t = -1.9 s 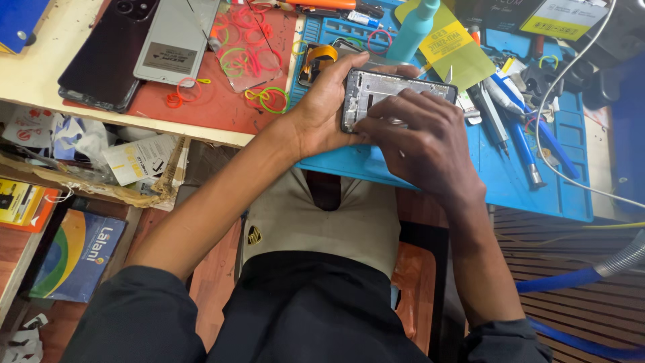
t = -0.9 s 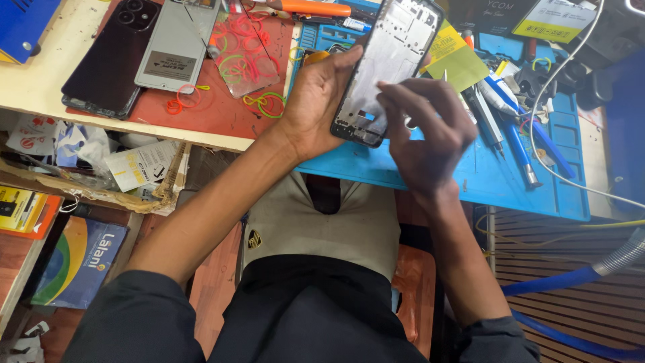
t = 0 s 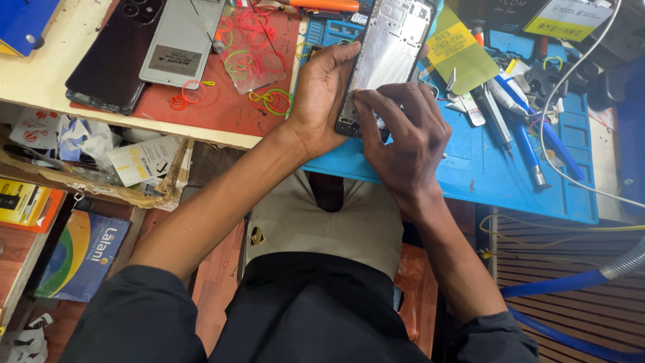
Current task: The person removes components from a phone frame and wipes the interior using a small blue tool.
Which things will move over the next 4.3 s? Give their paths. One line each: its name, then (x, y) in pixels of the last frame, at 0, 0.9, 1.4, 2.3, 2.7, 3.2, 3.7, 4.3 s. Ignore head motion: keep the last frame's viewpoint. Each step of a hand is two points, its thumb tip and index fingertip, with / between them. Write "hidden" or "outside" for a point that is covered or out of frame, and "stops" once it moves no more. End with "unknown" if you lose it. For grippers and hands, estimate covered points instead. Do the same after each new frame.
phone frame with silver interior: (386, 65) (378, 66) (380, 62) (376, 62) (380, 66) (388, 64) (380, 66) (376, 75)
left hand: (350, 45)/(390, 43) (346, 44)/(399, 47) (346, 43)/(397, 40) (344, 43)/(396, 40) (347, 45)/(389, 43) (356, 43)/(394, 51) (345, 35)/(401, 35) (343, 33)/(405, 34)
right hand: (361, 102)/(362, 92) (357, 130)/(348, 123) (359, 106)/(356, 96) (351, 124)/(344, 114) (366, 138)/(348, 134) (366, 136)/(352, 129) (372, 127)/(361, 114) (438, 100)/(429, 86)

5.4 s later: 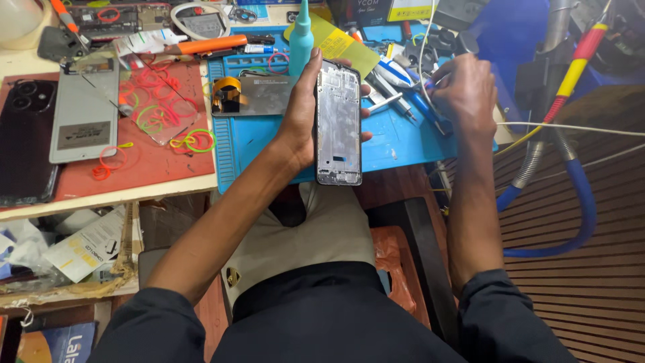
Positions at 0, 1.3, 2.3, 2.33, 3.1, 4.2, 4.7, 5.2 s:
phone frame with silver interior: (339, 123) (263, 136) (262, 137) (262, 137) (262, 133) (217, 124) (248, 132) (270, 111)
blue toothbrush: (443, 91) (307, 83) (321, 85) (320, 84) (317, 96) (291, 92) (296, 84) (316, 85)
left hand: (313, 49)/(350, 66) (208, 58)/(268, 68) (210, 60)/(275, 69) (211, 61)/(273, 68) (206, 63)/(265, 67) (148, 52)/(220, 48) (179, 57)/(249, 57) (181, 37)/(271, 56)
right hand: (440, 91)/(441, 76) (310, 90)/(294, 68) (321, 87)/(307, 73) (319, 89)/(305, 74) (318, 97)/(305, 78) (282, 107)/(280, 87) (284, 101)/(279, 81) (308, 105)/(304, 88)

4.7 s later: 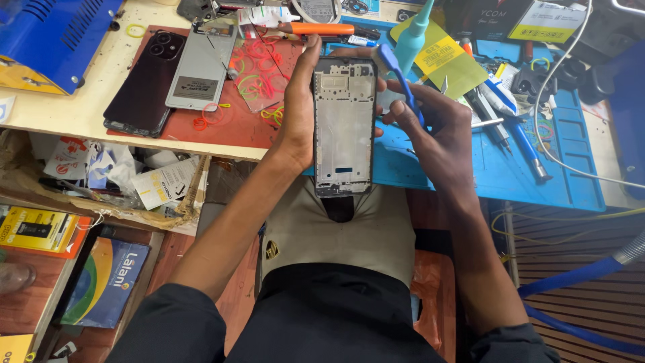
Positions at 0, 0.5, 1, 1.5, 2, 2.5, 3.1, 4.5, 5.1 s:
phone frame with silver interior: (345, 127) (373, 112) stops
blue toothbrush: (407, 91) (424, 95) (412, 100) (416, 103) (396, 105) (415, 104) (417, 106) (398, 107) (414, 108)
left hand: (306, 42)/(368, 54) (318, 23)/(395, 57) (343, 56)/(395, 84) (324, 53)/(391, 80) (323, 52)/(396, 84) (321, 52)/(393, 82) (323, 54)/(390, 78) (334, 66)/(394, 81) (335, 75)/(390, 76)
right hand: (391, 105)/(389, 83) (410, 113)/(410, 95) (413, 109)/(405, 82) (416, 112)/(401, 91) (403, 115)/(386, 92) (414, 115)/(401, 93) (415, 112)/(403, 96) (404, 115)/(390, 98) (425, 115)/(411, 99)

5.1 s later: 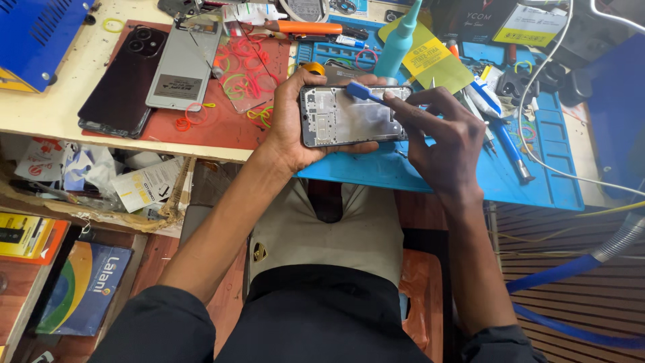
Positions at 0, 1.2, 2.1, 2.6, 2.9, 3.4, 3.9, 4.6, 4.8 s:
phone frame with silver interior: (355, 116) (346, 123) (347, 137) (346, 138) (348, 138) (347, 136) (343, 140) (347, 137) (346, 131)
blue toothbrush: (397, 107) (402, 95) (401, 99) (409, 102) (388, 101) (399, 102) (425, 101) (417, 91) (404, 105)
left hand: (316, 74)/(372, 74) (314, 74)/(369, 59) (324, 67)/(375, 83) (321, 68)/(370, 77) (322, 71)/(375, 78) (318, 70)/(370, 74) (312, 73)/(366, 75) (306, 60)/(366, 65) (299, 58)/(358, 52)
right hand: (408, 114)/(393, 98) (398, 101)/(395, 77) (404, 111)/(393, 90) (408, 114)/(399, 90) (396, 115)/(381, 91) (406, 118)/(394, 92) (429, 107)/(422, 86) (420, 103)/(419, 81) (394, 119)/(398, 91)

